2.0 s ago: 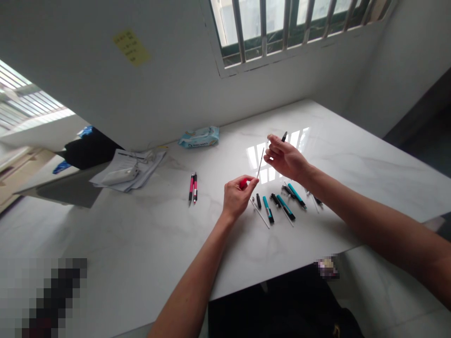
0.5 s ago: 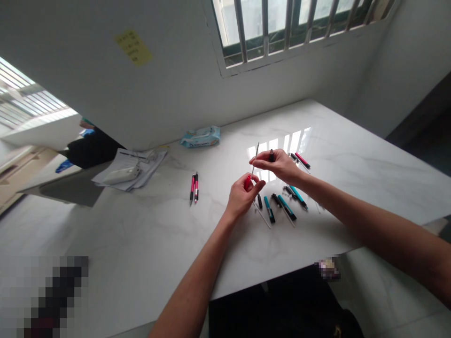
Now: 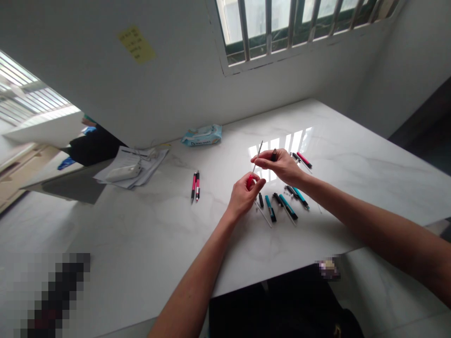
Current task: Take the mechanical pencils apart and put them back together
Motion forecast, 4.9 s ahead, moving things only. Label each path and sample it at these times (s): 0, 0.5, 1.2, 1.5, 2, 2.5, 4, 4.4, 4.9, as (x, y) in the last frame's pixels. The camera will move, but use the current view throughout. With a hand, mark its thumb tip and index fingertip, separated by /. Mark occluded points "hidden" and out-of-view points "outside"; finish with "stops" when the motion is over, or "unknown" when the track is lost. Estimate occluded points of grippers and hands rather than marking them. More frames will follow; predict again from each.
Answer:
red mechanical pencil: (250, 183) (244, 174) (246, 175) (248, 175) (248, 175) (249, 177) stops
black pencil grip section: (274, 156) (271, 146) (264, 150) (257, 162) (256, 169) (256, 172) stops
left hand: (267, 179)/(258, 186) (249, 172)/(251, 179) (251, 175)/(254, 179) (251, 175)/(254, 179) (251, 177)/(251, 184) (251, 178)/(252, 184) stops
right hand: (253, 162)/(252, 163) (265, 143)/(263, 152) (261, 149)/(257, 149) (255, 162)/(253, 159) (254, 172)/(254, 169) (257, 174)/(255, 171) (256, 170)/(260, 173) stops

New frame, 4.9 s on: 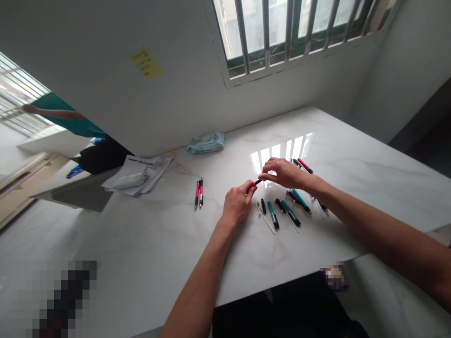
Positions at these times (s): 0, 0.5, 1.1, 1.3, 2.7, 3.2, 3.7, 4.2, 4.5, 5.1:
red mechanical pencil: (253, 185) (250, 185) (249, 186) (239, 183) (201, 185) (204, 185) (204, 193) stops
black pencil grip section: (258, 181) (257, 181) (255, 183) (244, 175) (205, 181) stops
black pencil grip section: hidden hidden hidden hidden (281, 166) (282, 162) (256, 179) stops
left hand: (255, 187)/(256, 192) (255, 186)/(256, 190) (253, 187)/(254, 187) (240, 186)/(241, 181) (203, 186)/(202, 181) (209, 182)/(208, 176) (256, 183)/(255, 182) stops
right hand: (258, 180)/(263, 181) (257, 180)/(261, 181) (256, 184)/(258, 183) (259, 177)/(258, 173) (281, 169)/(274, 163) (276, 159)/(274, 154) (258, 173)/(259, 172) (278, 165)/(274, 163) (267, 166)/(266, 160) (258, 179)/(257, 174)

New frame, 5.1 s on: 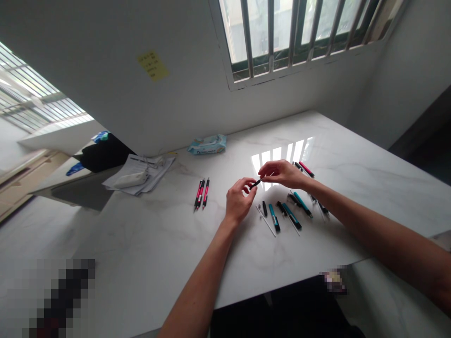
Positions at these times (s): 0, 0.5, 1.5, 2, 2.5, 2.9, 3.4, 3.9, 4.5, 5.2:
black pencil grip section: (256, 183) (255, 184) (258, 184) (257, 184) (243, 176) (240, 176) (241, 176) (247, 175) (243, 176) (255, 199)
white mechanical pencil: (295, 177) (295, 177) (295, 177) (295, 177) (295, 177) (297, 169) (292, 167) (254, 190) (251, 189) (255, 186)
left hand: (256, 187)/(257, 183) (255, 187)/(256, 184) (259, 187)/(259, 185) (260, 185)/(258, 183) (245, 175)/(244, 172) (248, 178)/(243, 174) (250, 178)/(245, 174) (253, 182)/(252, 179) (251, 179)/(249, 177) (262, 185)/(260, 182)
right hand: (261, 181)/(259, 176) (261, 184)/(261, 181) (261, 182)/(266, 186) (260, 180)/(267, 187) (273, 165)/(272, 162) (295, 180)/(283, 161) (291, 176)/(281, 159) (259, 199)/(240, 184) (290, 177)/(289, 173) (261, 178)/(260, 176)

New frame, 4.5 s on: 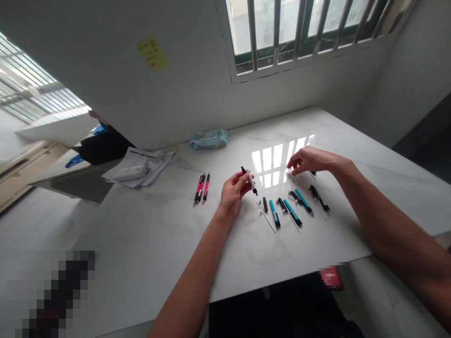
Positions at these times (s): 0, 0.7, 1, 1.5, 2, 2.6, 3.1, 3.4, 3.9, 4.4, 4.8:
black pencil grip section: (244, 171) (255, 195) (254, 196) (254, 194) (252, 186) (253, 190) hidden hidden hidden hidden hidden
thin white lead tube: hidden hidden hidden hidden (293, 179) (277, 163) (268, 162) (263, 169) (261, 170) (264, 175) (263, 175)
left hand: (251, 174)/(249, 173) (263, 181)/(261, 178) (263, 182)/(261, 179) (264, 182)/(261, 179) (257, 176)/(252, 173) (260, 179)/(257, 176) (263, 182)/(261, 179) (262, 180)/(259, 177) (259, 180)/(257, 177) (254, 184)/(256, 181) (253, 185)/(256, 182)
right hand: (291, 174)/(290, 170) (262, 173)/(261, 172) (262, 177)/(259, 172) (270, 165)/(268, 163) (291, 172)/(295, 169) (274, 162)/(272, 161) (268, 160)/(268, 160) (267, 172)/(266, 170) (288, 174)/(286, 177) (280, 177)/(276, 176) (271, 173)/(269, 170)

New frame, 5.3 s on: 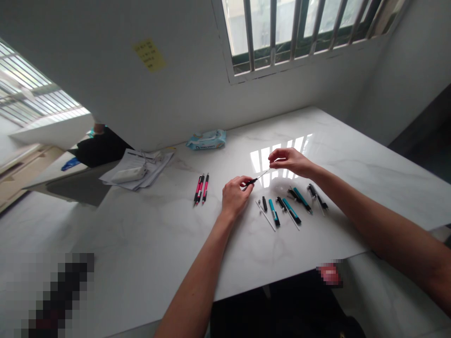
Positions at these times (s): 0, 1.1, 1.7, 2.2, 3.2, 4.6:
black pencil grip section: hidden (250, 187) (272, 159) (269, 168) (262, 177) (261, 178)
right hand: (269, 167)/(270, 162) (260, 184)/(260, 180) (270, 163)/(267, 161) (269, 172)/(262, 171) (261, 176)/(262, 177) (260, 177)/(261, 180)

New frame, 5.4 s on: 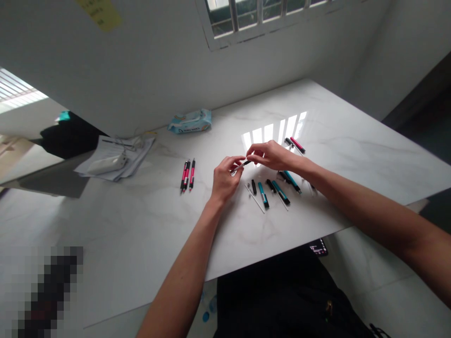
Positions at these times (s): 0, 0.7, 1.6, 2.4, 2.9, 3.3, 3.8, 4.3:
black pencil grip section: (247, 162) (247, 164) (247, 162) (245, 161) (245, 162) (247, 162) (203, 157) (196, 163)
white mechanical pencil: (239, 167) (239, 168) (237, 167) (237, 167) (237, 167) (240, 169) (202, 165) (196, 170)
left hand: (241, 168)/(247, 159) (242, 169)/(246, 159) (243, 167)/(245, 160) (232, 158)/(231, 155) (240, 163)/(240, 160) (245, 169)/(247, 164) (202, 165)/(201, 157) (197, 169)/(196, 162)
right hand: (249, 159)/(250, 162) (248, 165)/(251, 164) (249, 161)/(251, 162) (246, 161)/(247, 161) (246, 160)/(249, 160) (245, 159)/(249, 160) (278, 123)/(272, 117) (295, 142)/(280, 130)

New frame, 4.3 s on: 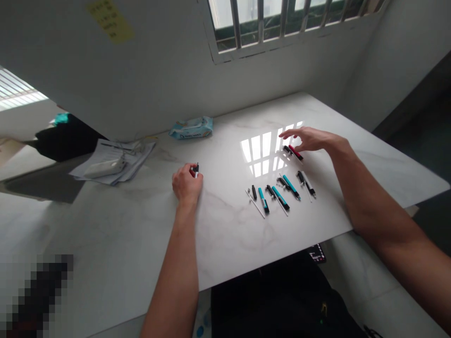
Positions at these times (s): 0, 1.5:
black pencil grip section: (286, 149) (252, 160)
left hand: (197, 174)/(197, 167) (246, 168)/(244, 165)
right hand: (293, 149)/(279, 138) (255, 166)/(243, 156)

